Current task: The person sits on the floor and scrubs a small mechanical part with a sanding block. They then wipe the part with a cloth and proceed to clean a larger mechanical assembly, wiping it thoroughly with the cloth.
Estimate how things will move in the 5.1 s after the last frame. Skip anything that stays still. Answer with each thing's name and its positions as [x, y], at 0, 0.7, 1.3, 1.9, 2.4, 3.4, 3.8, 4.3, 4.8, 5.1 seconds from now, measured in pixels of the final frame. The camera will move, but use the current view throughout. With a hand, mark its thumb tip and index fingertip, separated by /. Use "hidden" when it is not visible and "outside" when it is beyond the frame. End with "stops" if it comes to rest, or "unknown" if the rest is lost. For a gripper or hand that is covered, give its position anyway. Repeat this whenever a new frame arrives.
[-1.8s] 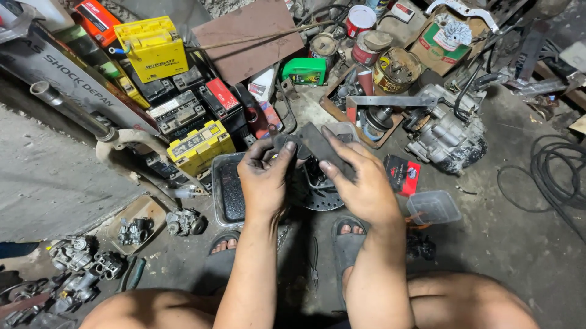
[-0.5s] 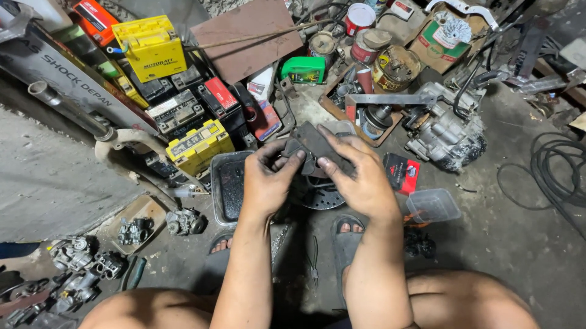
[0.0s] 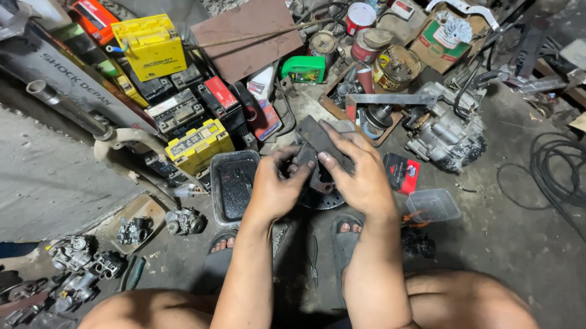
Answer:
dark grey sanding block: [320, 141] [323, 152] [320, 154] [327, 141] [325, 154] [324, 144] [349, 129] [355, 130] [337, 137] [320, 145]
grey brake pad: [309, 164] [307, 170] [301, 166] [316, 170] [309, 169] [314, 169] [304, 163] [306, 160] [295, 147] [279, 145]
left hand: [309, 164]/[305, 157] [306, 165]/[303, 156] [301, 162]/[298, 154] [316, 171]/[315, 157] [309, 166]/[307, 157] [316, 171]/[313, 159] [310, 165]/[314, 149] [323, 169]/[307, 140] [300, 144]/[289, 143] [287, 140]/[279, 144]
right hand: [321, 159]/[322, 130] [326, 166]/[324, 139] [321, 168]/[320, 141] [329, 155]/[332, 125] [325, 168]/[324, 141] [324, 161]/[325, 133] [346, 142]/[358, 114] [335, 154]/[346, 130] [327, 158]/[335, 127] [317, 159]/[319, 127]

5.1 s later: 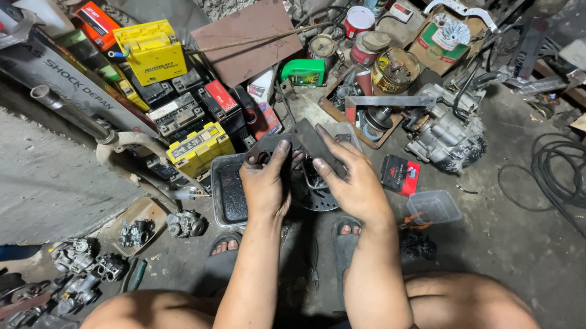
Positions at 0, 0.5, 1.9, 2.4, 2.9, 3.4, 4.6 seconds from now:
dark grey sanding block: [318, 146] [320, 144] [326, 160] [328, 159] [327, 157] [325, 167] hidden
grey brake pad: [277, 146] [278, 146] [285, 154] [291, 153] [300, 164] [310, 183] [258, 141]
left hand: [285, 142]/[277, 145] [288, 142]/[282, 145] [304, 153]/[291, 166] [310, 156]/[296, 168] [315, 161]/[303, 171] [320, 194]/[315, 193] [259, 139]/[261, 142]
right hand: [314, 160]/[316, 129] [318, 163]/[320, 129] [330, 173]/[324, 146] [331, 175]/[325, 150] [331, 173]/[328, 144] [330, 181]/[325, 157] [295, 190]/[291, 179]

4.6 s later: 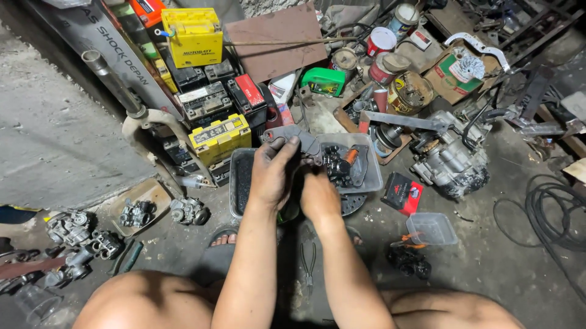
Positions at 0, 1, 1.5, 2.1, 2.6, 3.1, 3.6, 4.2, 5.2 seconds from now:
grey brake pad: [293, 139] [284, 138] [286, 141] [296, 145] [301, 141] [335, 134] [342, 130] [335, 130] [380, 139]
green cloth: hidden [292, 205] [311, 177] [317, 163] [317, 165] [331, 164] [336, 162] [331, 149] [333, 161]
left hand: [296, 137]/[294, 141] [287, 133]/[286, 143] [286, 134]/[288, 145] [305, 144]/[304, 153] [305, 142]/[305, 160] [331, 176]/[324, 155] [323, 167]/[312, 167] [343, 161]/[329, 160] [333, 170]/[318, 163]
right hand: [312, 192]/[308, 182] [300, 192]/[299, 185] [329, 161]/[325, 157] [330, 162]/[326, 154] [325, 162]/[333, 147] [345, 155]/[361, 137] [353, 153]/[376, 141] [342, 157]/[356, 135] [382, 143]/[378, 143]

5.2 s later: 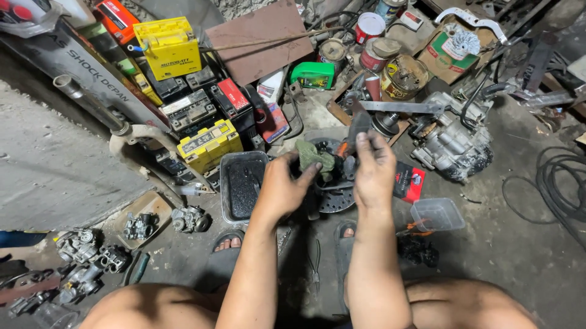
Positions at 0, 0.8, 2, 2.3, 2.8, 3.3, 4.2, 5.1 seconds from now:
grey brake pad: [359, 131] [330, 154] [335, 161] [345, 160] [350, 153] [351, 150] [332, 151] [349, 147]
green cloth: [314, 158] [299, 148] [308, 146] [312, 143] [310, 139] [305, 136] [301, 138] [320, 139]
left hand: [315, 168]/[300, 162] [318, 150]/[306, 162] [315, 152]/[311, 153] [326, 163]/[322, 168] [324, 163]/[322, 166] [315, 159]/[316, 159] [300, 145]/[307, 154] [337, 166]/[337, 172]
right hand: [361, 135]/[357, 135] [340, 162]/[337, 154] [351, 173]/[345, 165] [356, 168]/[350, 163] [362, 161]/[357, 159] [362, 156]/[357, 151] [323, 167]/[332, 142] [345, 151]/[345, 134]

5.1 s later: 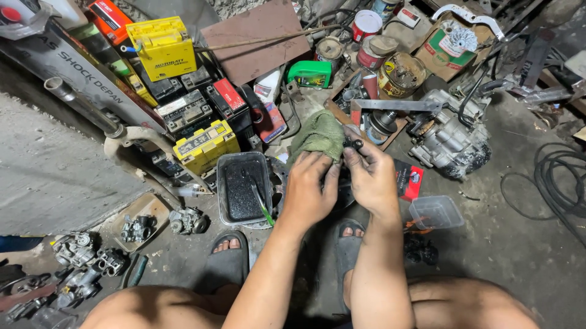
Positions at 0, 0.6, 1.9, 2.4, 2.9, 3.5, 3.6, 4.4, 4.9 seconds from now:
grey brake pad: [349, 144] [342, 147] [366, 149] [340, 144] [328, 146] [293, 132] [295, 130] [289, 138] [287, 139]
green cloth: [320, 136] [304, 133] [285, 144] [283, 156] [286, 172] [289, 191] stops
left hand: [337, 163]/[337, 170] [315, 153]/[317, 160] [296, 151]/[287, 146] [299, 191]/[295, 189] [307, 158]/[301, 139] [276, 136]/[270, 139] [277, 136]/[272, 139] [276, 137]/[270, 141] [296, 144]/[292, 143]
right hand: [345, 148]/[345, 131] [359, 145]/[346, 130] [391, 139]/[372, 134] [369, 140]/[352, 135] [355, 143]/[338, 135] [329, 192]/[336, 194] [320, 198]/[333, 199] [318, 202]/[315, 206] [316, 204]/[312, 205]

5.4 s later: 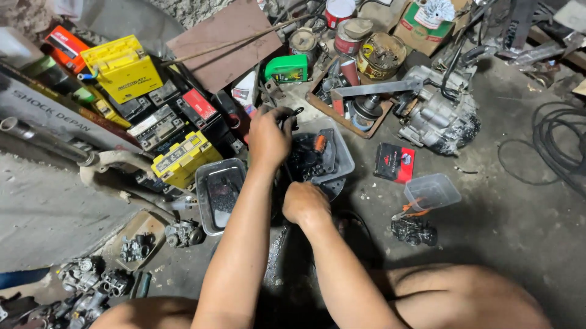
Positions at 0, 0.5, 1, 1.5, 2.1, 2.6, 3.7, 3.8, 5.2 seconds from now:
black brake caliper assembly: [306, 155] [306, 155] [306, 155] [302, 154] [299, 152] [290, 146] [287, 153] [287, 153] [258, 151]
left hand: [292, 121]/[291, 117] [303, 131]/[302, 125] [294, 150]/[288, 132] [298, 172]/[294, 133] [307, 171]/[298, 144] [296, 160]/[289, 138] [297, 166]/[293, 141] [299, 167]/[294, 142] [244, 137]/[246, 125]
right hand: [300, 203]/[299, 204] [305, 189]/[300, 190] [334, 150]/[336, 149] [335, 153]/[333, 150] [333, 152]/[331, 148] [330, 152]/[328, 147] [306, 161]/[302, 150] [308, 157]/[304, 148] [282, 185]/[285, 177]

